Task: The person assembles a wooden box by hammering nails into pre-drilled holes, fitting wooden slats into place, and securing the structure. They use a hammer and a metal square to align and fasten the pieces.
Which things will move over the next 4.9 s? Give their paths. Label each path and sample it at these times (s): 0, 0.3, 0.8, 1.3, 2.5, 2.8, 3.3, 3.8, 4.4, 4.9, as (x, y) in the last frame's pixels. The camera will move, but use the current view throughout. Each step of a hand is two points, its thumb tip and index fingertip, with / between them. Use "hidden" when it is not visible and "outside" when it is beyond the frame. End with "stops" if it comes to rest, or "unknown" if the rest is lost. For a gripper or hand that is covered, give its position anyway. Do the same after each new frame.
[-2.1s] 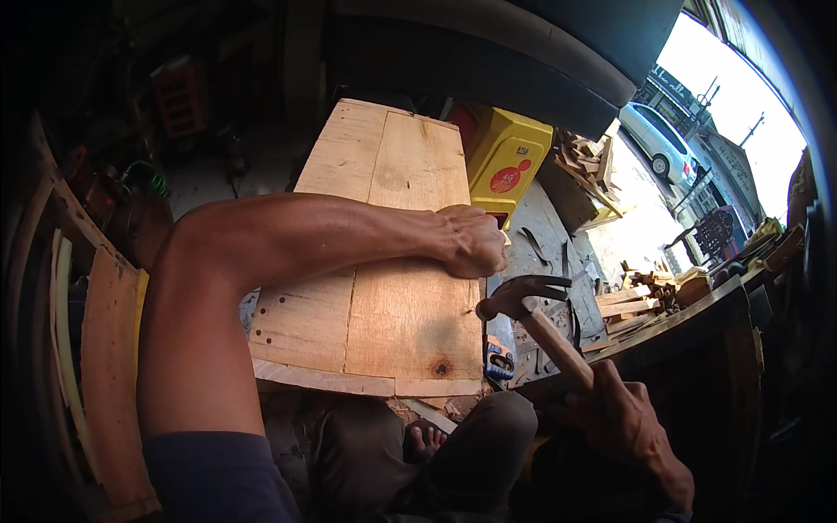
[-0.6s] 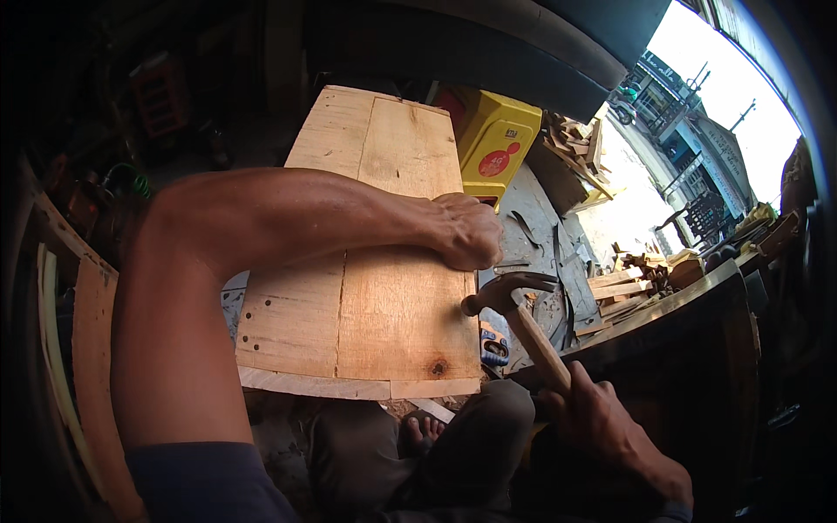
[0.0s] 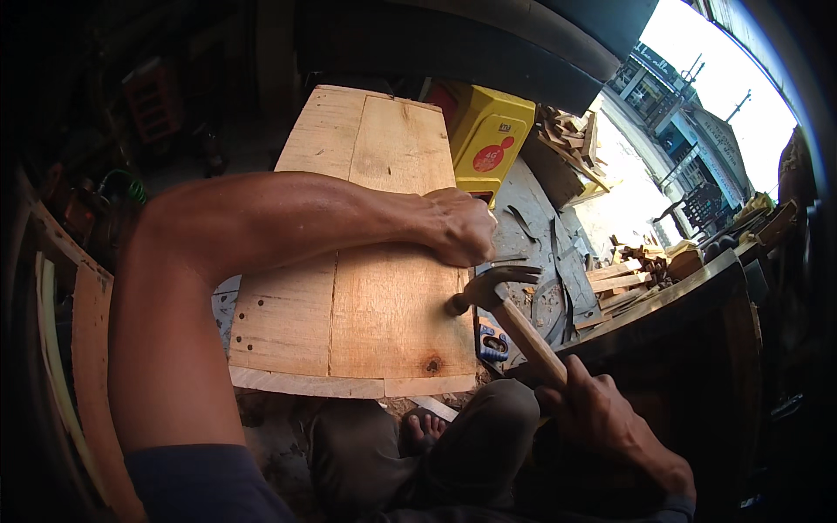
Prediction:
claw hammer with wooden handle: (526, 333) (558, 318) (615, 263) (522, 338) (555, 300) (565, 353) (626, 339) (572, 262) (586, 248) (578, 261)
open wooden box frame: (358, 248) (375, 246) (339, 247) (357, 239) (359, 233) (357, 237) (374, 236) (353, 238) (352, 236) (359, 236)
left hand: (479, 252)/(462, 241) (484, 254)/(466, 245) (465, 247)/(446, 241) (504, 228)/(444, 229) (442, 120)/(447, 181) (446, 119)/(459, 180) (469, 133)/(472, 191) (459, 136)/(457, 191) (461, 140)/(458, 191) (458, 130)/(460, 185)
right hand: (560, 384)/(586, 376) (596, 382)/(602, 373) (575, 360)/(591, 351) (547, 361)/(554, 342) (530, 305)/(546, 298) (542, 332)/(561, 322) (550, 334)/(564, 320) (550, 317)/(561, 316) (565, 317)/(584, 305) (607, 308)/(599, 304)

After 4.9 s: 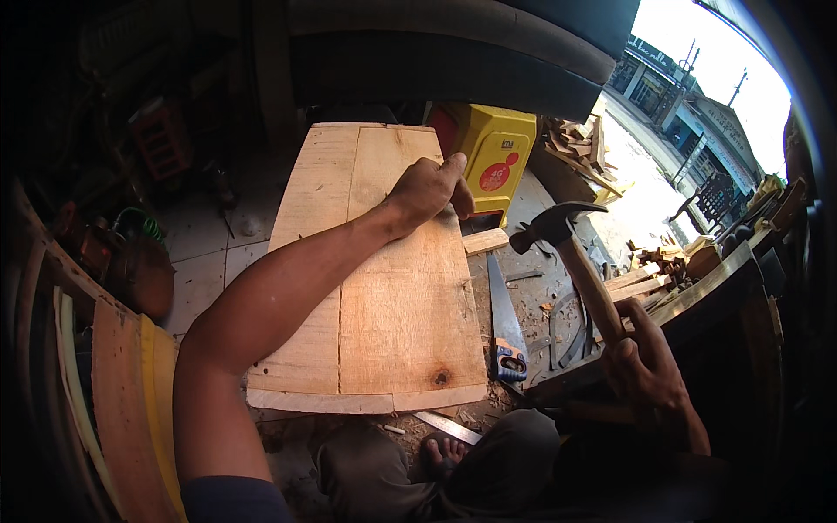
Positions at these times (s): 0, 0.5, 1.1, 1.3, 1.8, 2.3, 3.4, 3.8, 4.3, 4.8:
claw hammer with wooden handle: (586, 281) (547, 311) (583, 371) (563, 430) (540, 460) (542, 449) (438, 388) (470, 413) (504, 439) (519, 444)
open wooden box frame: (369, 267) (391, 266) (375, 268) (374, 270) (375, 270) (371, 264) (280, 300) (329, 311) (359, 297) (332, 291)
left hand: (459, 154)/(466, 209) (472, 153)/(486, 204) (530, 259)/(480, 266) (527, 293)/(462, 283) (512, 284)/(464, 275) (513, 278)/(466, 272) (236, 289)/(204, 210) (201, 282)/(204, 265) (403, 395)/(378, 373) (306, 224)/(273, 266)
right hand: (622, 327)/(615, 322) (596, 339)/(612, 333) (574, 414)/(584, 402) (562, 447)/(571, 434) (541, 422)/(545, 419) (543, 419)/(543, 408) (390, 344)/(394, 326) (428, 320)/(431, 305) (501, 435)/(513, 422) (440, 454)/(450, 443)

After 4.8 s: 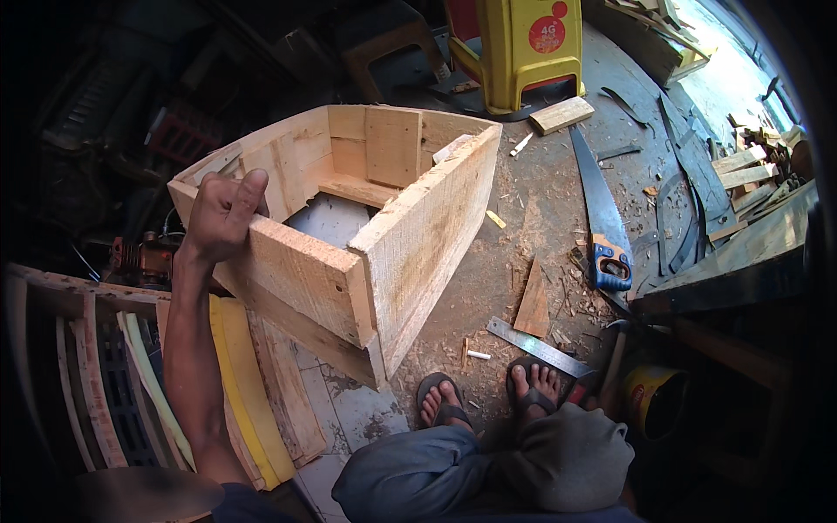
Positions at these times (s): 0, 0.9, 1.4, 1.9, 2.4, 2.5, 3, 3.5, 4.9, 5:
claw hammer with wooden handle: (612, 366) hidden (488, 57) (603, 174) (556, 296) stops
open wooden box frame: (340, 229) (358, 129) (333, 144) (329, 170) (333, 254) (329, 261) (346, 245) stops
triangular wooden piece: (532, 305) (532, 305) (532, 305) (532, 305) (528, 296) (527, 286) (510, 285) (318, 338) (353, 339) (354, 339)
left hand: (256, 180)/(255, 231) (343, 0)/(341, 48) (348, 12)/(342, 51) (299, 36)/(304, 79) (208, 330)/(219, 304) (226, 337)/(218, 313) (268, 342)/(260, 335) (300, 345)/(292, 334) (325, 331)/(326, 332) (328, 331)/(327, 333)
right hand: (526, 379)/(539, 364) (582, 139)/(601, 103) (577, 114)/(609, 109) (605, 230)/(621, 224) (523, 309)/(545, 289) (522, 305)/(545, 279) (485, 271)/(491, 225) (332, 329)/(330, 300) (349, 316)/(341, 317) (351, 316)/(342, 316)

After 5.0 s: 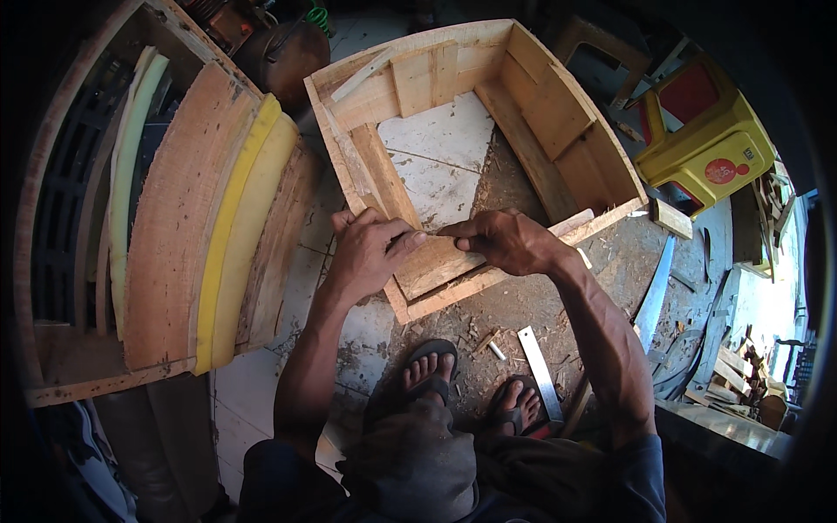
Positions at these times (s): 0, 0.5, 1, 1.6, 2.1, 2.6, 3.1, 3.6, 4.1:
open wooden box frame: (467, 165) (467, 165) (467, 165) (467, 165) (467, 165) (474, 163) (513, 221) (515, 222) (522, 223)
triangular wooden piece: (432, 263) (430, 265) (562, 151) (595, 174) (554, 165) (337, 271) (503, 178) (618, 164) (577, 289)
left hand: (421, 238)/(408, 235) (419, 230)/(406, 229) (569, 106)/(572, 136) (612, 158)/(596, 174) (579, 142)/(566, 163) (338, 241)/(334, 228) (508, 191)/(518, 157) (630, 157)/(618, 149) (592, 273)/(582, 267)
right hand: (460, 243)/(440, 231) (452, 281)/(440, 228) (568, 200)/(551, 190) (580, 289)/(566, 288) (617, 240)/(621, 230) (622, 214)/(624, 212) (581, 373)/(595, 370) (571, 372)/(590, 365) (594, 363)/(591, 366)

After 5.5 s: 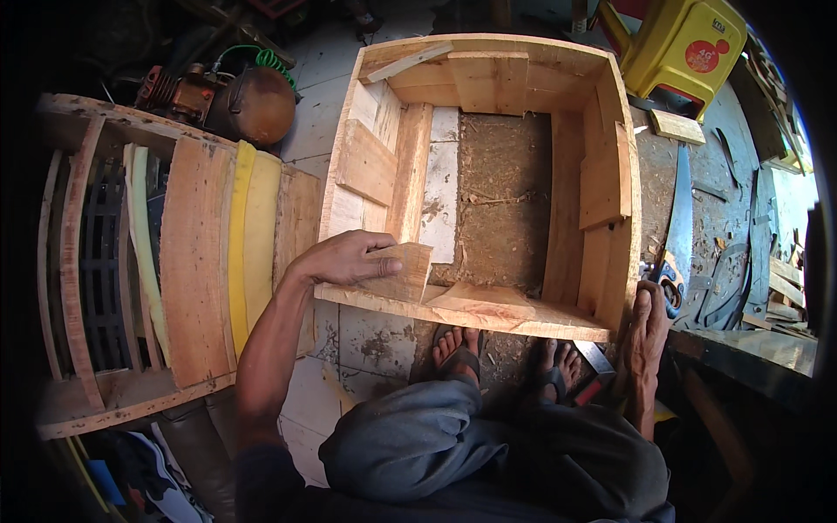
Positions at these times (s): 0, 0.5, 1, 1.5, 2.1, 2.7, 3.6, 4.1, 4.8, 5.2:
open wooden box frame: (481, 190) (483, 187) (445, 180) (440, 178) (438, 177) (486, 181) (528, 167) stops
triangular wooden piece: (403, 271) (394, 203) (366, 251) (367, 261) (373, 255) (403, 281) (621, 150) (623, 151) (623, 155) (613, 151)
hand saw with blue handle: (679, 235) (679, 235) (679, 235) (679, 235) (679, 235) (679, 235) (679, 265) (677, 241) (675, 315) (678, 244)
left hand: (401, 268)/(392, 259) (385, 188)/(398, 190) (315, 274)/(326, 270) (314, 271)/(315, 267) (339, 261)/(329, 255) (384, 246)/(378, 247) (620, 128)/(590, 121) (620, 128)/(591, 125) (616, 129)/(595, 127) (608, 127)/(586, 128)
right hand: (646, 292)/(637, 289) (618, 283)/(636, 257) (401, 272)/(404, 246) (394, 280)/(403, 250) (390, 274)/(406, 252) (538, 240)/(540, 207) (656, 292)/(671, 285) (641, 348)/(651, 349) (621, 453)/(628, 448) (643, 368)/(649, 372)

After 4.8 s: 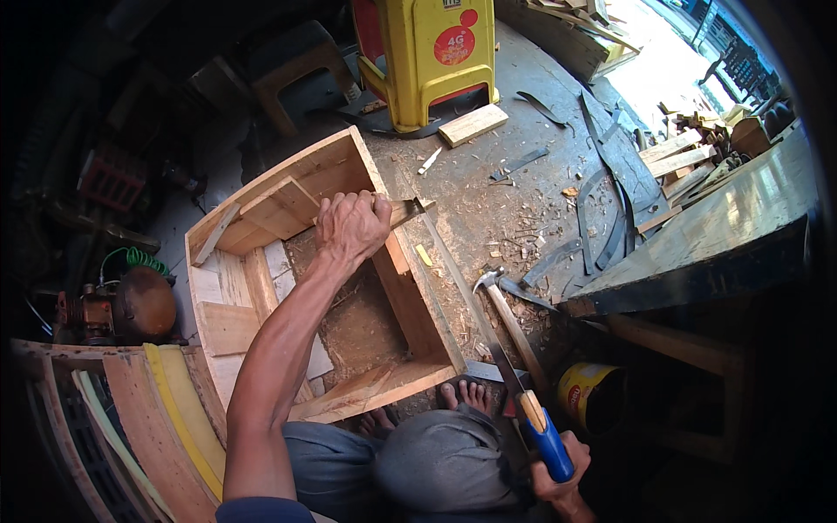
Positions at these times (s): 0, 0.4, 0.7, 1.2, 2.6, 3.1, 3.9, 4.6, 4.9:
triangular wooden piece: (402, 212) (392, 214) (401, 208) (401, 201) (390, 204) (401, 234) (392, 227) (390, 217) (378, 212)
hand saw with blue handle: (487, 333) (447, 279) (429, 200) (435, 203) (411, 194) (427, 233) (447, 270) (487, 333) (431, 240)
left hand: (379, 199)/(368, 206) (373, 201)/(361, 211) (383, 196)/(368, 207) (381, 190)/(368, 199) (369, 194)/(358, 204) (374, 212)/(360, 245) (361, 206)/(352, 232) (361, 198)/(351, 226) (350, 193)/(345, 222)
right hand: (535, 455)/(541, 448) (497, 386)/(506, 385) (469, 286)/(484, 291) (474, 297)/(490, 302) (453, 273)/(465, 277) (465, 332)/(475, 337) (488, 371)/(499, 373) (547, 467)/(546, 455) (481, 341)/(483, 341)

